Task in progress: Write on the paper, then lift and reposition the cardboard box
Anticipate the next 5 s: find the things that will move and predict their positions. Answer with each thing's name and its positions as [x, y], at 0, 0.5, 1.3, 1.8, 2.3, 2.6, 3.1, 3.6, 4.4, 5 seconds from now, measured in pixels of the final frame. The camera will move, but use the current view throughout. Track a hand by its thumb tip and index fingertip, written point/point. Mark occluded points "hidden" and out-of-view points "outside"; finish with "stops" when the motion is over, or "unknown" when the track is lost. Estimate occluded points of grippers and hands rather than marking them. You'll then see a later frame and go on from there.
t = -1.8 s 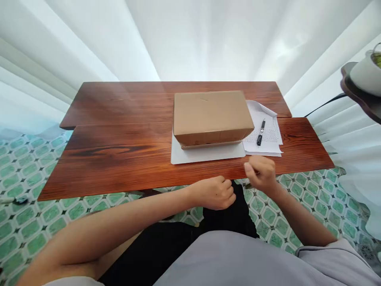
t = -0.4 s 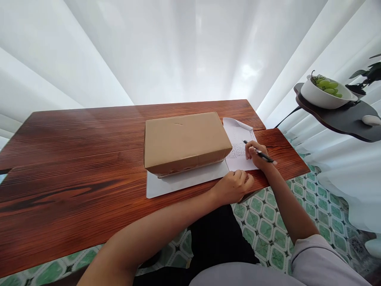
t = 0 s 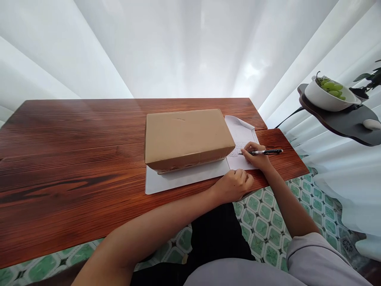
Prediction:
black pen: [261, 153] [261, 152] [261, 151] [262, 151] [262, 151] [262, 151] [261, 151] [261, 157] [243, 152] [236, 155]
left hand: [246, 183]/[245, 179] [246, 184]/[243, 183] [246, 184]/[243, 183] [246, 184]/[243, 183] [245, 183]/[242, 183] [245, 183]/[243, 183] [244, 184]/[242, 183] [245, 182]/[242, 184] [246, 182]/[244, 183] [213, 205]/[218, 195]
right hand: [240, 150]/[245, 154] [240, 149]/[246, 156] [240, 149]/[246, 157] [241, 148]/[246, 157] [240, 148]/[245, 156] [241, 148]/[245, 156] [240, 148]/[245, 156] [243, 149]/[244, 156] [243, 141]/[239, 137] [244, 144]/[235, 139]

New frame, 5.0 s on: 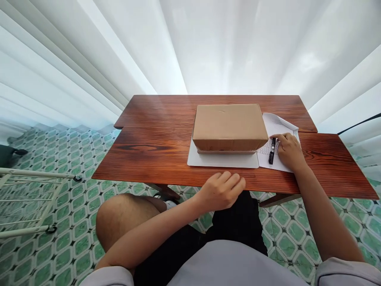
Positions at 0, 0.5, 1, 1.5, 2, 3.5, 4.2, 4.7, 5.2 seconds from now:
brown cardboard box: [230, 128] [230, 128] [228, 128] [228, 128] [187, 117] [147, 136] stops
left hand: [237, 188]/[242, 181] [179, 134]/[184, 125] [194, 134]/[198, 123] [193, 133]/[197, 122] [144, 126]/[154, 112] [112, 148]/[122, 138] [115, 146]/[121, 138] [110, 146]/[110, 136] [117, 144]/[119, 135]
right hand: [281, 144]/[271, 138] [290, 135]/[283, 130] [272, 137]/[263, 125] [270, 134]/[261, 129] [237, 123]/[227, 118] [177, 132]/[175, 126] [177, 133]/[177, 126] [190, 126]/[193, 119] [176, 135]/[177, 125]

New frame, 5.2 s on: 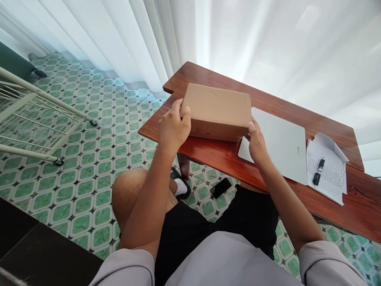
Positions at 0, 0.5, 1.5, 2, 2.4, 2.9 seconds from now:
brown cardboard box: [217, 112] [217, 112] [281, 103] [311, 131] [311, 135] [307, 136]
left hand: [187, 108]/[185, 100] [191, 110]/[185, 99] [241, 102]/[250, 85] [277, 121]/[279, 114] [276, 124]/[282, 120] [273, 124]/[277, 123]
right hand: [250, 123]/[245, 112] [245, 122]/[244, 111] [322, 129]/[311, 120] [348, 154]/[333, 148] [346, 158]/[330, 150] [340, 159]/[328, 148]

